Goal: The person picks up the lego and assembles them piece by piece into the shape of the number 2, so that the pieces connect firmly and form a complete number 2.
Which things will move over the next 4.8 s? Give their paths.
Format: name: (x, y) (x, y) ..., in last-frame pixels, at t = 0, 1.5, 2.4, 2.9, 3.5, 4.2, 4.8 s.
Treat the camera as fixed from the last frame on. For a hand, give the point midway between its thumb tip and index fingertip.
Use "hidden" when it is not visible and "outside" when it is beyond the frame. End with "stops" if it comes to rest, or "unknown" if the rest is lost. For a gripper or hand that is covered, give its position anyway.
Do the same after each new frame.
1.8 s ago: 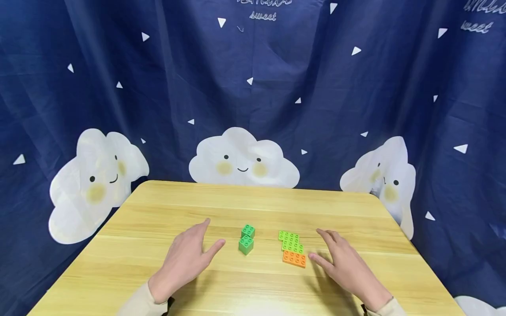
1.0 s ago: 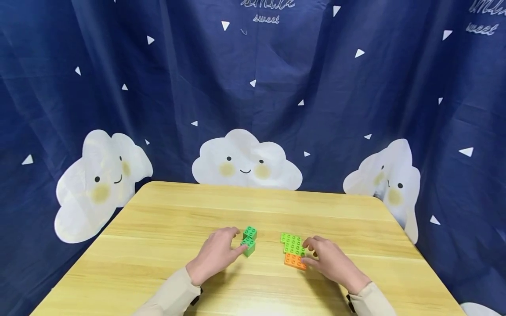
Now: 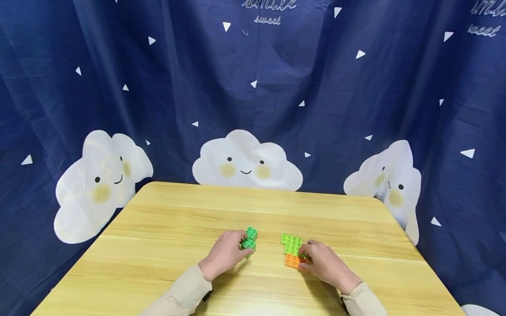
green square lego brick: (248, 247) (251, 251) (258, 253) (264, 259) (268, 265) stops
orange flat lego plate: (295, 262) (286, 265) (278, 270) (274, 273) (276, 275) stops
left hand: (250, 250) (250, 250) (257, 252) (262, 260) (267, 266) stops
right hand: (298, 265) (289, 267) (282, 272) (277, 274) (276, 274) (276, 266) (269, 266)

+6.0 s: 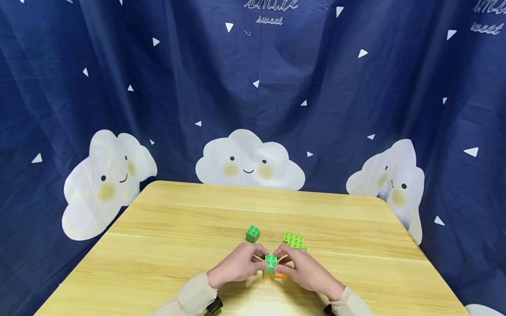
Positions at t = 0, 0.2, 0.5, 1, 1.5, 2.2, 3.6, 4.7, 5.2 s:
right hand: (271, 266) (271, 266) (271, 266) (271, 266) (271, 266) (271, 267) (297, 254) (297, 257) (297, 253)

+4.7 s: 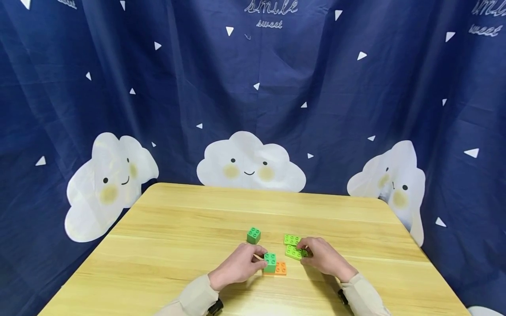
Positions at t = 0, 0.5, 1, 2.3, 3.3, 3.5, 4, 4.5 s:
lime green flat lego plate: (296, 253) (295, 250) (295, 245) (282, 246) (276, 254) stops
left hand: (268, 262) (267, 258) (265, 251) (268, 244) (268, 257) stops
right hand: (298, 258) (298, 254) (298, 248) (286, 251) (278, 259) stops

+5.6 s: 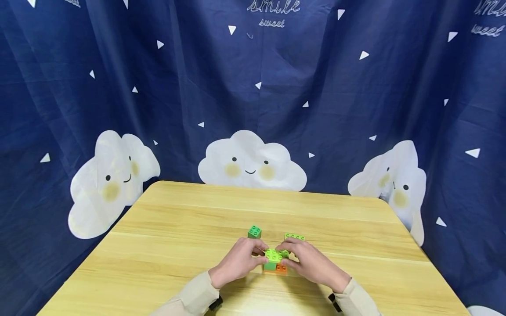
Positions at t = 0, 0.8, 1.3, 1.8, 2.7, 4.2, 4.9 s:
green square lego brick: (255, 233) (255, 233) (255, 233) (255, 233) (255, 233) (256, 233) (267, 233)
right hand: (277, 259) (276, 259) (277, 259) (276, 258) (275, 234) (254, 233) (263, 232)

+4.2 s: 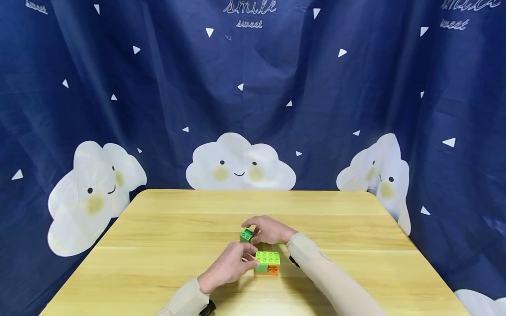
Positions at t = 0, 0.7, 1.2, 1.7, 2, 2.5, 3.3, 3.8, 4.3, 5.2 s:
green square lego brick: (247, 236) (258, 235) (271, 233) (281, 236) (278, 242) (275, 249) stops
right hand: (245, 236) (253, 234) (267, 230) (277, 234) (274, 240) (271, 249) stops

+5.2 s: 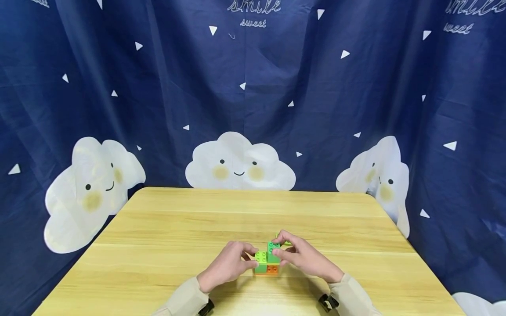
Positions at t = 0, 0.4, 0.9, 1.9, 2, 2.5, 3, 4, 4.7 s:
right hand: (273, 252) (272, 252) (272, 252) (277, 242) (281, 240) (288, 231) (288, 231) (287, 241) (289, 241)

